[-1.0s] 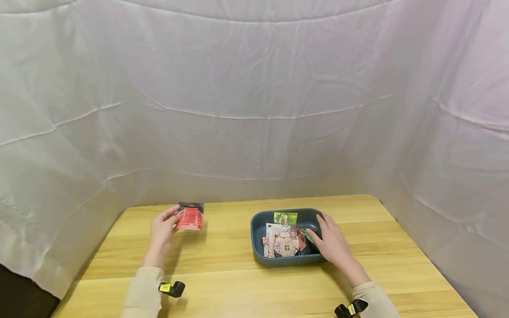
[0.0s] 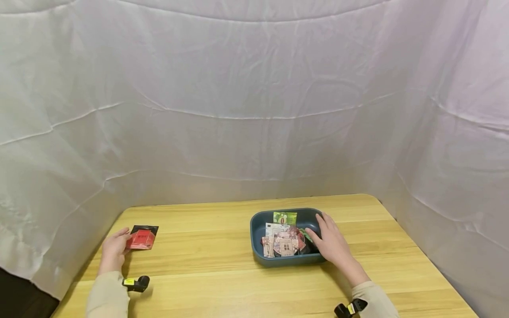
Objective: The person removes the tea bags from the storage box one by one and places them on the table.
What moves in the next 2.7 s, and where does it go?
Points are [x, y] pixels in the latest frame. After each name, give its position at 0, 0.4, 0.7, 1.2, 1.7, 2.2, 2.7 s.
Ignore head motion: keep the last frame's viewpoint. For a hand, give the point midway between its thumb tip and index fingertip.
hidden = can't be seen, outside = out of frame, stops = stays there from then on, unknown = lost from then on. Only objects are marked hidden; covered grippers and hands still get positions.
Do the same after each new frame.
left hand: [131, 230] [130, 225] [133, 217] [160, 198] [202, 191] [251, 201] unknown

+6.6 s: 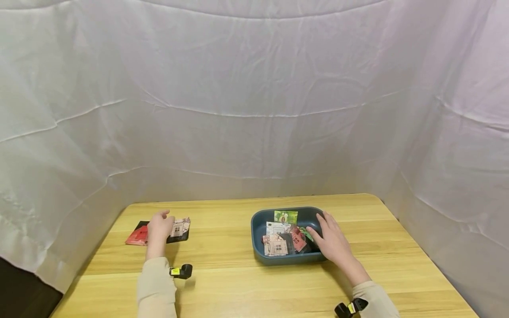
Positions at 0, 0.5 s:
left hand: [172, 214] [190, 197]

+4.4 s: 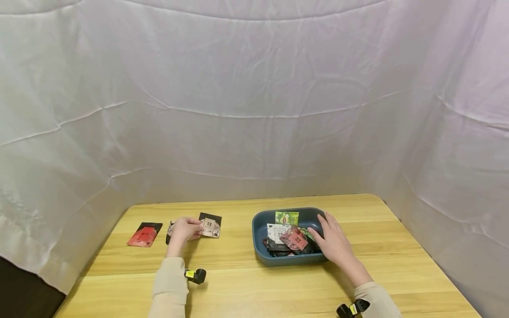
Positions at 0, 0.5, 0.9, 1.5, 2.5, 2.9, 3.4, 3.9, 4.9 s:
white and black tea bag: [277, 236] [277, 236] [277, 236] [277, 236] [277, 236] [277, 235] [278, 236] [286, 237] [259, 212]
left hand: [203, 226] [200, 229] [207, 215] [238, 204] [274, 216] [277, 215] [278, 217] [285, 224] [250, 208]

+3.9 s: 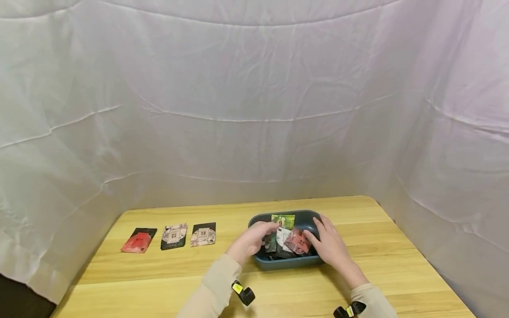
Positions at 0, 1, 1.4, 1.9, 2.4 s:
white and black tea bag: [283, 240] [255, 215] [232, 213] [233, 228] [235, 231]
left hand: [281, 227] [246, 211] [225, 211] [225, 222] [228, 218]

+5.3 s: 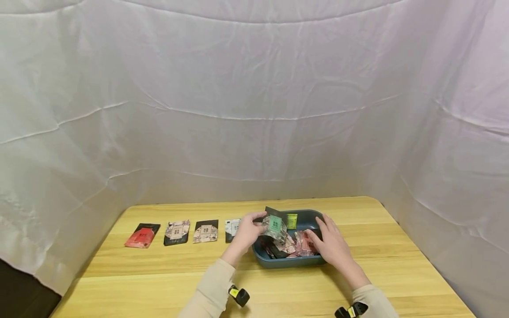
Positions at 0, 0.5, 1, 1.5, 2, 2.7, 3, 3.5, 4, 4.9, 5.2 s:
green and black tea bag: [274, 223] [260, 212] [218, 215] [170, 228] [152, 244] [126, 267] stops
left hand: [268, 220] [250, 212] [208, 215] [163, 227] unknown

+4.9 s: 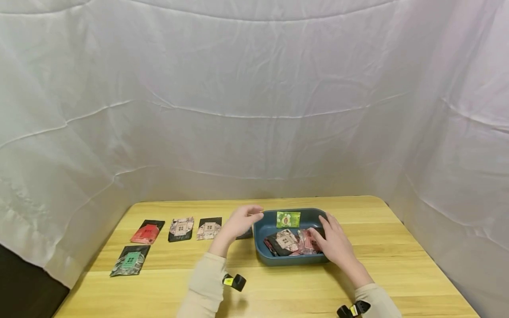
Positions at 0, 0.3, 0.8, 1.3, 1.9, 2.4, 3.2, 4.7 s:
pale pink and black tea bag: [285, 241] [285, 241] [285, 241] [288, 243] [286, 239] [277, 229] [229, 229] [170, 259]
left hand: [264, 211] [281, 220] [284, 233] [286, 241] [286, 237] [276, 227] [225, 228] [163, 256]

